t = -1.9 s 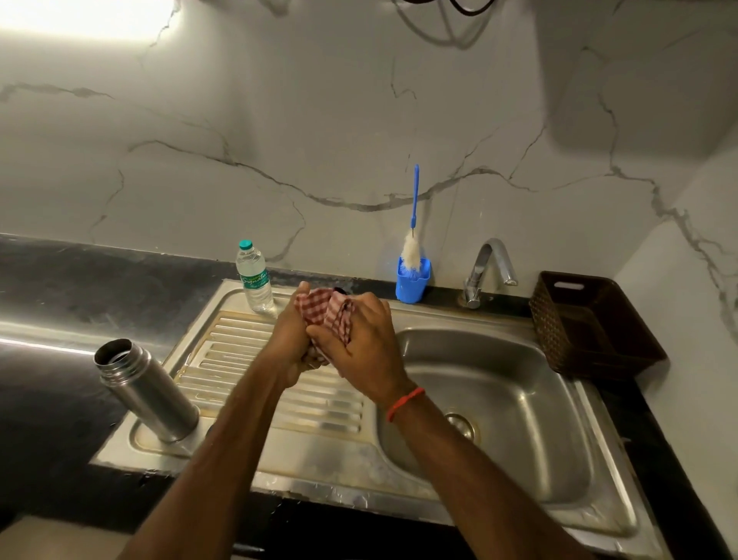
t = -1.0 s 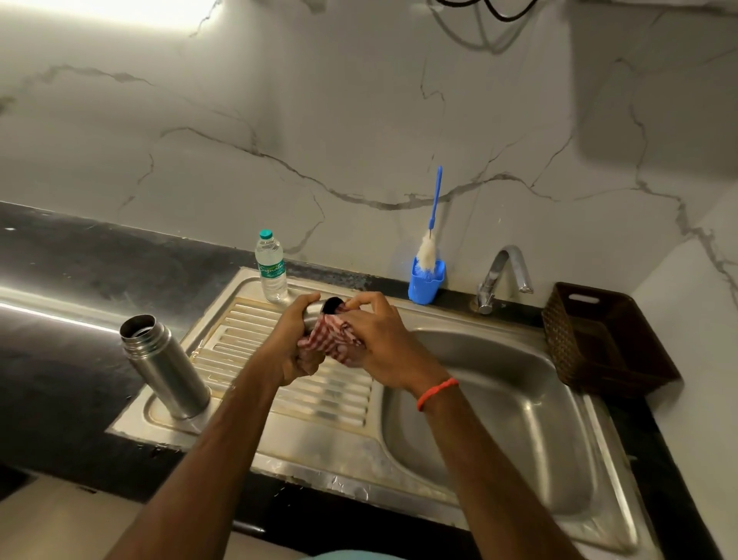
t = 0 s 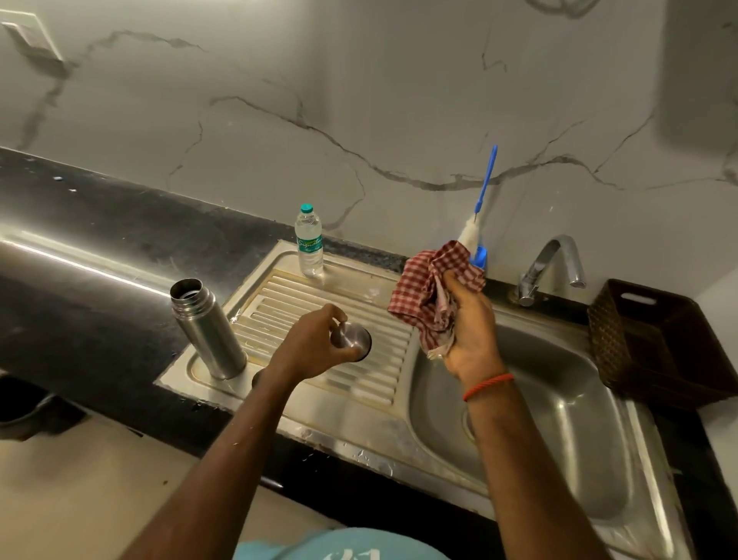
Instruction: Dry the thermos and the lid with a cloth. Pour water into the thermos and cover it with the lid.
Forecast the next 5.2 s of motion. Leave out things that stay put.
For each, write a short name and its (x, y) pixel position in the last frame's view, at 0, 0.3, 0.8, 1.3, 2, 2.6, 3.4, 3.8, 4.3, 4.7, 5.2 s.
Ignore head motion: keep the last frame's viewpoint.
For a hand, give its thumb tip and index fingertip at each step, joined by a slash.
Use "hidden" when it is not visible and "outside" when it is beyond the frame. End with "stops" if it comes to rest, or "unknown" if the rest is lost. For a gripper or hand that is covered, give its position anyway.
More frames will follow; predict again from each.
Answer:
red checkered cloth: (434, 293) (428, 302) (413, 303) (389, 312) (417, 322) (479, 334) (595, 338) (643, 321) (640, 347) (654, 354) (654, 354)
steel thermos cup lid: (351, 341) (334, 378) (316, 397) stops
left hand: (358, 351)/(345, 323) (332, 396)/(336, 358) (314, 406)/(320, 373) (345, 280)/(368, 300) (403, 289)/(409, 291) (481, 335)/(472, 314) (600, 341)/(599, 317) (647, 321)/(645, 301) (647, 326)/(648, 314) (622, 333)/(617, 313) (559, 330)/(555, 309)
right hand: (443, 273)/(433, 268) (432, 285)/(424, 279) (397, 298)/(409, 279) (402, 309)/(384, 289) (434, 322)/(429, 311) (526, 310)/(515, 306) (653, 339)/(652, 324) (704, 324)/(728, 304) (679, 327)/(695, 321) (632, 328)/(643, 318) (561, 333)/(567, 325)

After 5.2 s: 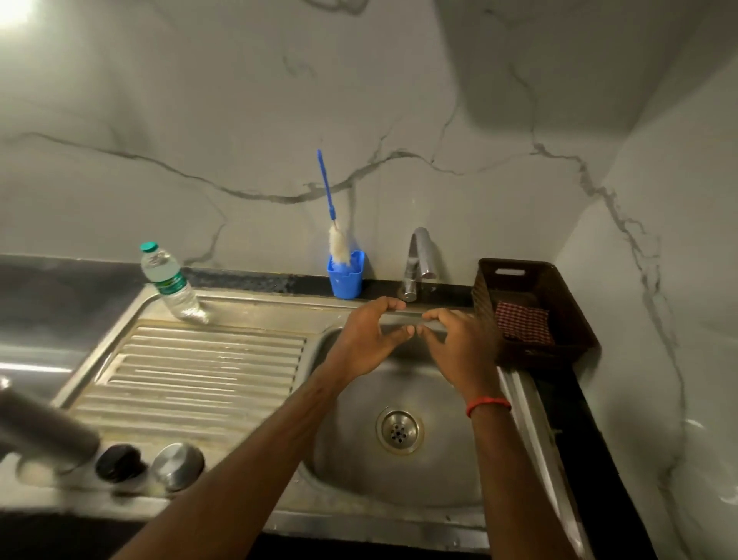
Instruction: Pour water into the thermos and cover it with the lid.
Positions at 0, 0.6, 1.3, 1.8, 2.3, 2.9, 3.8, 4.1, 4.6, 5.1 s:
clear plastic water bottle: (171, 283) (171, 283) (181, 282) (189, 281) (196, 281) (229, 346) (269, 401) (283, 405) (296, 399) (266, 394)
teal bottle cap: (149, 247) (149, 247) (149, 247) (158, 249) (165, 241) (191, 296) (224, 367) (215, 392) (237, 478) (236, 479)
left hand: (412, 328)/(406, 306) (286, 319)/(276, 296) (173, 258)/(159, 242) (163, 252)/(157, 240) (174, 247)/(171, 236) (214, 293)/(187, 298) (240, 363)/(227, 356) (226, 399)/(219, 380) (240, 477)/(243, 440) (202, 402)/(185, 363)
right hand: (418, 329)/(425, 319) (282, 323)/(288, 308) (165, 294)/(174, 262) (165, 289)/(178, 253) (155, 292)/(180, 258) (175, 353)/(212, 309) (222, 426)/(248, 373) (239, 433)/(260, 382) (253, 427)/(275, 381) (204, 420)/(236, 358)

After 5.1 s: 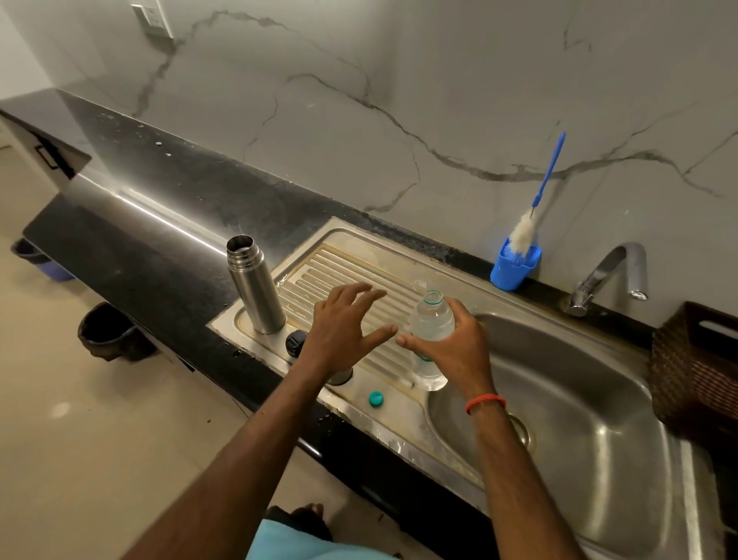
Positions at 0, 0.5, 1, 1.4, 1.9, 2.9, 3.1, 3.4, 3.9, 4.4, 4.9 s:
steel thermos: (256, 288) (256, 288) (260, 285) (287, 252) (408, 280) (505, 376) (501, 376) (500, 378) (497, 382) stops
clear plastic water bottle: (431, 341) (374, 298) (352, 282) (376, 277) (492, 306) (670, 386) (684, 383) (703, 384) (716, 378) (719, 377) (729, 367)
left hand: (392, 324)/(381, 288) (288, 243)/(236, 203) (276, 274)/(249, 246) (303, 239)/(283, 211) (430, 278)/(420, 230) (542, 392)/(545, 345) (537, 394)/(540, 351) (534, 397)/(541, 356) (531, 398)/(539, 360) stops
right hand: (395, 338)/(426, 300) (343, 295)/(390, 257) (323, 276)/(370, 242) (349, 269)/(397, 237) (459, 293)/(507, 267) (607, 384)/(623, 325) (621, 379)/(633, 324) (637, 378)/(650, 323) (647, 371)/(661, 317) (647, 371)/(665, 317) (652, 365)/(674, 309)

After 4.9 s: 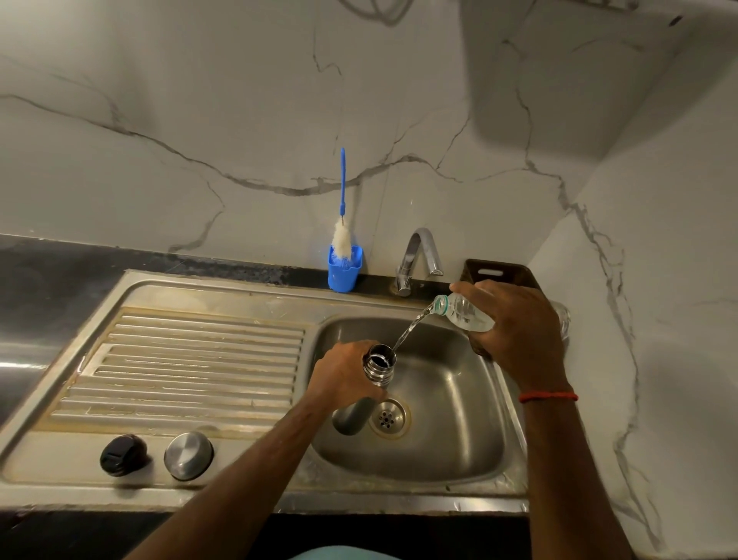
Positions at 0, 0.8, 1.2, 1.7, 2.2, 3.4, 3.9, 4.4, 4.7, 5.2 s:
steel thermos: (364, 389) (364, 389) (364, 391) (363, 390) (363, 395) (357, 396) (357, 398) (357, 405) (358, 407) (359, 414)
clear plastic water bottle: (500, 314) (504, 308) (505, 306) (505, 300) (505, 297) (505, 282) (510, 284) (515, 284) (522, 283) (530, 288)
left hand: (392, 396)/(384, 353) (388, 395)/(381, 356) (389, 397)/(383, 359) (387, 398)/(381, 361) (385, 402)/(379, 366) (377, 401)/(373, 363) (377, 403)/(371, 372) (376, 409)/(372, 374) (379, 413)/(374, 379) (380, 421)/(376, 383)
right hand: (461, 329)/(460, 283) (470, 319)/(470, 277) (471, 317)/(468, 276) (474, 309)/(467, 273) (477, 303)/(466, 272) (486, 288)/(462, 260) (490, 290)/(466, 263) (497, 290)/(471, 262) (504, 287)/(477, 264) (505, 293)/(482, 269)

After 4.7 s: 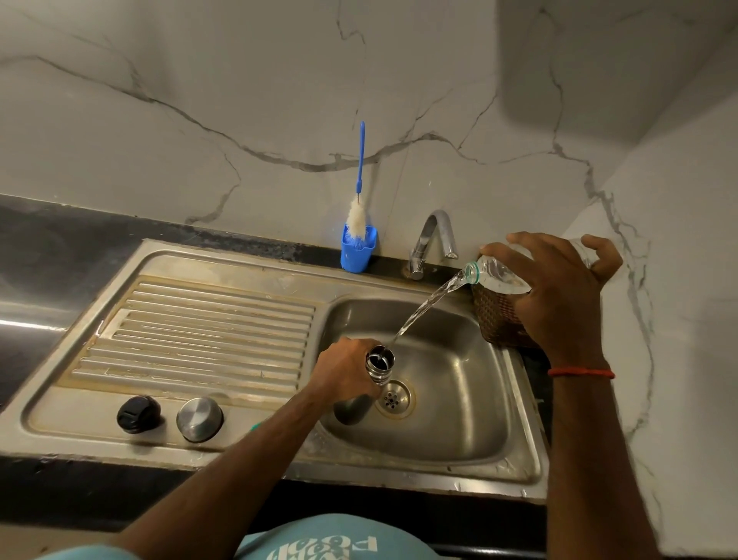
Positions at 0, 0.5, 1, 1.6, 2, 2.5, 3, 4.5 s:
steel thermos: (364, 384) (365, 391) (367, 394) (365, 399) (367, 399) (365, 399) (368, 399) (293, 339)
clear plastic water bottle: (541, 268) (550, 274) (557, 277) (558, 273) (553, 272) (501, 290) (443, 313) (343, 370)
left hand: (386, 391)/(382, 358) (386, 399)/(384, 363) (388, 400)/(385, 364) (389, 402)/(384, 367) (390, 403)/(386, 369) (388, 405)/(385, 371) (389, 402)/(385, 363) (313, 331)/(284, 290)
right hand: (522, 271)/(495, 246) (523, 277)/(501, 251) (526, 278)/(503, 254) (534, 277)/(504, 254) (525, 282)/(492, 259) (485, 305)/(447, 290) (417, 346)/(395, 334) (327, 381)/(335, 326)

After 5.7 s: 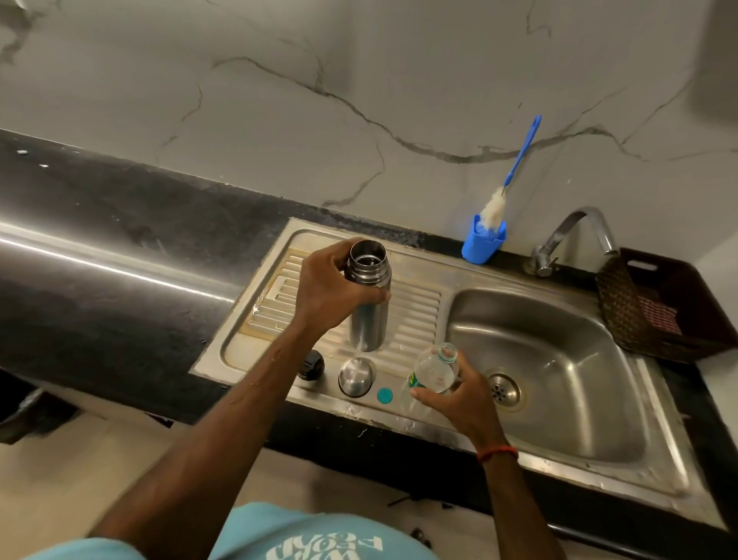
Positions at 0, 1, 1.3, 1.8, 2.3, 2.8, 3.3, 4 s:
steel thermos: (368, 297) (293, 294) (254, 292) (231, 314) (246, 325) (242, 330) stops
clear plastic water bottle: (430, 379) (345, 381) stops
black thermos stopper: (311, 366) (311, 366) (311, 366) (307, 345) (259, 262) (242, 280) (237, 284) (237, 284)
left hand: (388, 294)/(373, 246) (317, 289)/(305, 239) (275, 285)/(262, 243) (254, 307)/(244, 268) (270, 322)/(256, 275) (264, 322)/(248, 279) (263, 320)/(248, 282) (265, 319)/(253, 286)
right hand: (410, 396)/(432, 354) (361, 302)/(379, 282) (298, 367)/(301, 334) (306, 358)/(294, 335) (263, 290)/(238, 249) (249, 301)/(218, 275) (220, 304)/(235, 278) (225, 294)/(248, 278)

